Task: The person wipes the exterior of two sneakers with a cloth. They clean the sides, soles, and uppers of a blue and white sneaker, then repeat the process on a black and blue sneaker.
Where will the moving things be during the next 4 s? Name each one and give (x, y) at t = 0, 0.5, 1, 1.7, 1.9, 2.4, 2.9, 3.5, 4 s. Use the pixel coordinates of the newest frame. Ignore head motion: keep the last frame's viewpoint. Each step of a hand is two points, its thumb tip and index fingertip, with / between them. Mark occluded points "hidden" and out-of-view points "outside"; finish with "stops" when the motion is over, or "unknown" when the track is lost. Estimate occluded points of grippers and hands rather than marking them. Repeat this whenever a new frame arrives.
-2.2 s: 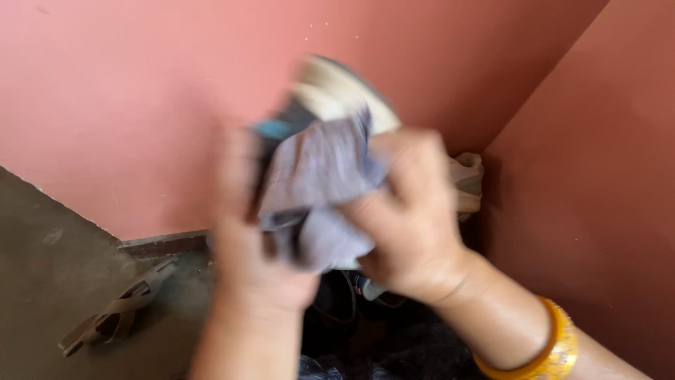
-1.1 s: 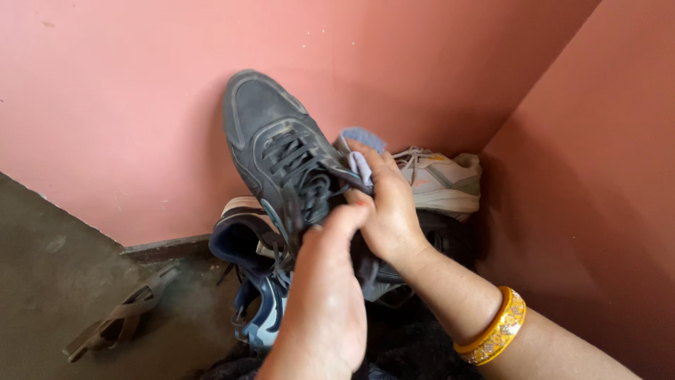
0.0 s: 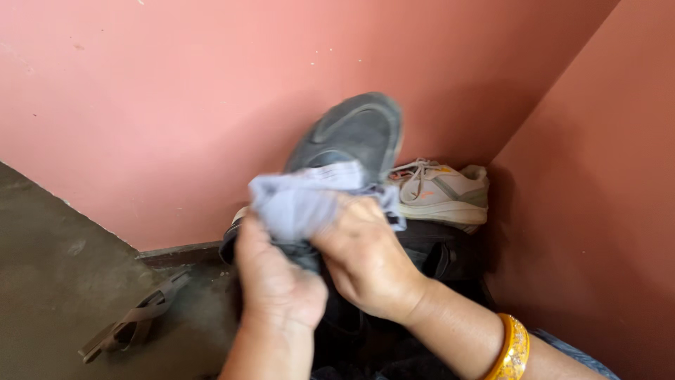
black and blue sneaker with white sole: (332, 169) (290, 215) (294, 205) (288, 205) (282, 238) (288, 208) (307, 202) (313, 207) (278, 230)
lavender-blue cloth: (308, 198) (325, 151) (342, 124) (404, 131) (269, 181) (353, 106) (413, 124) (317, 141) (315, 176)
left hand: (268, 185)/(293, 175) (336, 203)/(342, 194) (340, 201)/(347, 191) (376, 206)/(374, 194) (389, 205)/(388, 194) (366, 191)/(361, 170) (282, 178)/(319, 164) (267, 175)/(308, 154) (381, 218)/(373, 193)
right hand: (319, 236)/(308, 200) (337, 185)/(333, 165) (357, 181)/(344, 160) (387, 128)/(395, 110) (318, 212)/(318, 197) (341, 161)/(330, 135) (427, 62)/(429, 20) (341, 189)/(324, 154) (327, 175)/(316, 158)

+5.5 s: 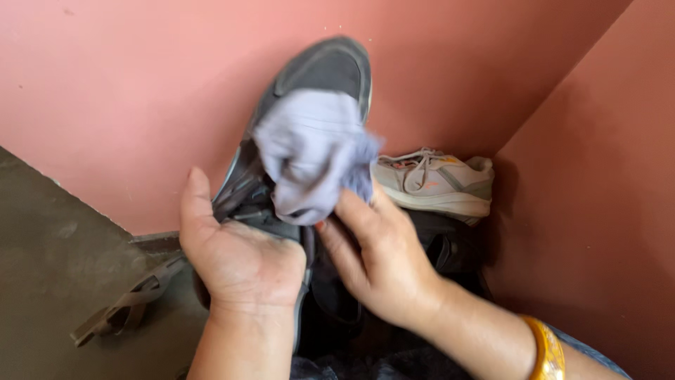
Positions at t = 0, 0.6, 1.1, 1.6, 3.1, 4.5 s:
black and blue sneaker with white sole: (285, 179) (294, 184) (286, 175) (306, 171) (274, 188) (293, 204)
lavender-blue cloth: (314, 153) (317, 128) (316, 145) (357, 140) (351, 162) (319, 145)
left hand: (201, 167)/(243, 139) (237, 173)/(275, 146) (220, 177)/(266, 142) (340, 182)/(355, 207) (193, 161)/(231, 148) (289, 206)/(272, 185)
right hand: (327, 222)/(315, 193) (326, 203)/(317, 156) (304, 313)/(344, 171) (359, 286)/(365, 161) (352, 183)/(358, 157) (351, 186)/(329, 157)

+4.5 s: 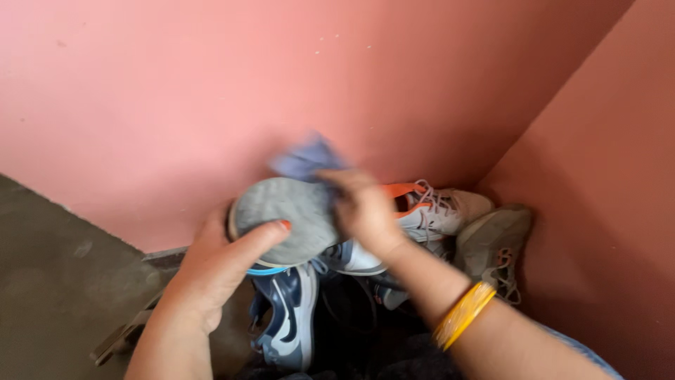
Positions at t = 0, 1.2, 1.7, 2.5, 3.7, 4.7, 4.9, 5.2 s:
black and blue sneaker with white sole: (287, 222) (292, 214) (325, 240) (327, 223) (336, 161) (273, 193) (298, 194) (294, 175)
lavender-blue cloth: (311, 160) (315, 171) (349, 185) (358, 169) (301, 152) (310, 132) (382, 169) (371, 187)
left hand: (281, 225)/(266, 203) (309, 224)/(234, 175) (333, 304)/(295, 167) (353, 268)/(275, 139) (288, 196)/(317, 176) (220, 220)/(256, 191) (233, 219)/(265, 197) (228, 170)/(265, 157)
right hand: (344, 199)/(321, 172) (340, 197)/(334, 173) (353, 196)/(346, 183) (367, 180)/(358, 170) (305, 225)/(282, 194) (312, 211)/(307, 188) (372, 203)/(367, 180) (375, 184)/(363, 168)

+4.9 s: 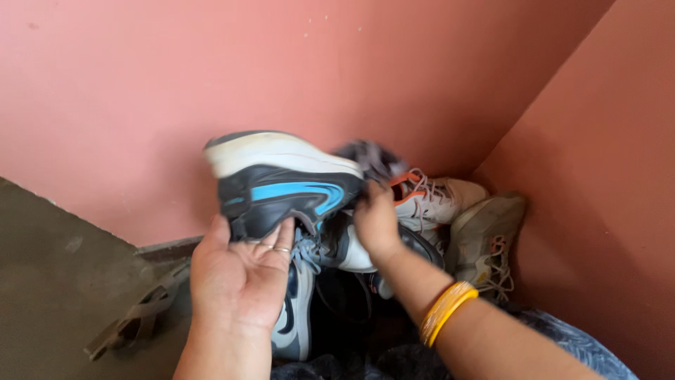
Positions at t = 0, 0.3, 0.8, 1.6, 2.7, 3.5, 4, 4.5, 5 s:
black and blue sneaker with white sole: (285, 188) (279, 168) (336, 257) (322, 256) (286, 196) (274, 207) (250, 209) (257, 224) (275, 200)
lavender-blue cloth: (371, 161) (360, 179) (291, 227) (340, 201) (308, 121) (280, 160) (287, 167) (336, 129) (348, 119)
left hand: (217, 214)/(251, 191) (209, 163)/(248, 149) (322, 295)/(329, 271) (285, 275)/(296, 282) (238, 186)/(293, 168) (250, 191)/(276, 174) (244, 186)/(282, 157) (337, 217)/(343, 212) (313, 209)/(324, 188)
right hand: (362, 196)/(356, 173) (365, 176)/(351, 161) (333, 229)/(309, 207) (327, 259)/(338, 220) (336, 149)/(338, 125) (366, 177)/(328, 153) (317, 201)/(306, 159) (347, 151)/(343, 130) (386, 129)/(366, 113)

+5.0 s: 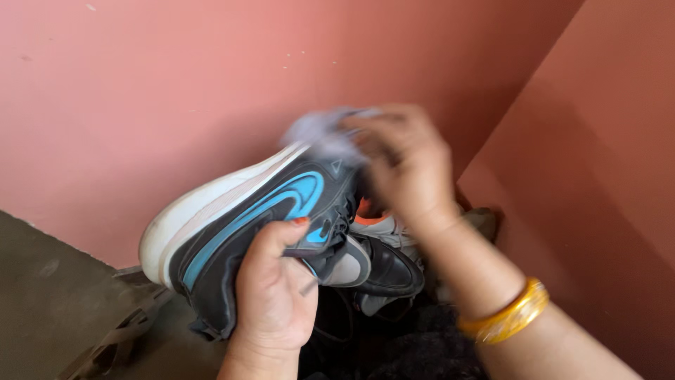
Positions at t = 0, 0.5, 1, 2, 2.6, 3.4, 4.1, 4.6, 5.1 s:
black and blue sneaker with white sole: (258, 216) (283, 202) (291, 215) (238, 176) (225, 174) (260, 242) (253, 269) (318, 249) (298, 232)
lavender-blue cloth: (329, 133) (355, 99) (337, 120) (297, 151) (297, 155) (289, 157) (271, 176) (282, 280) (274, 297)
left hand: (297, 224)/(308, 202) (229, 218)/(259, 182) (287, 207)/(311, 179) (169, 216)/(211, 162) (154, 221)/(188, 162) (299, 221)/(306, 201) (352, 239)/(328, 201) (337, 221)/(315, 190) (339, 221)/(319, 194)
right hand: (367, 141)/(347, 127) (374, 107)/(359, 76) (360, 131)/(358, 106) (318, 179)/(324, 142) (311, 175)/(295, 159) (336, 162)/(305, 127) (295, 192)/(290, 165) (308, 309)/(293, 278) (334, 316)/(320, 294)

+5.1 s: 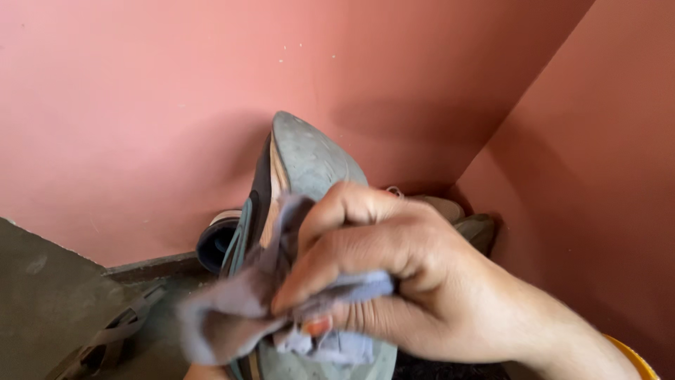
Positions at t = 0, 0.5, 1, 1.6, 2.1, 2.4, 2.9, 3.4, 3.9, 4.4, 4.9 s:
black and blue sneaker with white sole: (301, 232) (301, 260) (297, 273) (253, 223) (267, 226) (245, 229) (293, 212) (286, 227) (346, 216) stops
lavender-blue cloth: (280, 296) (319, 230) (353, 169) (306, 131) (370, 107) (243, 180) (329, 157) (342, 195) (298, 190) outside outside
left hand: (342, 222)/(322, 195) (344, 222)/(325, 197) (332, 239)/(317, 218) (221, 209)/(274, 177) (204, 220)/(261, 192) (140, 228)/(211, 191) (298, 171)/(313, 170) (333, 214)/(312, 225) (219, 241)/(209, 234) outside outside
right hand: (339, 316)/(326, 294) (344, 285)/(322, 238) (364, 166)/(354, 166) (336, 144)/(327, 120) (377, 122)/(357, 76) (310, 210)/(272, 183) (369, 184)/(348, 155) (355, 190)/(337, 170) (301, 171)/(281, 156) outside outside

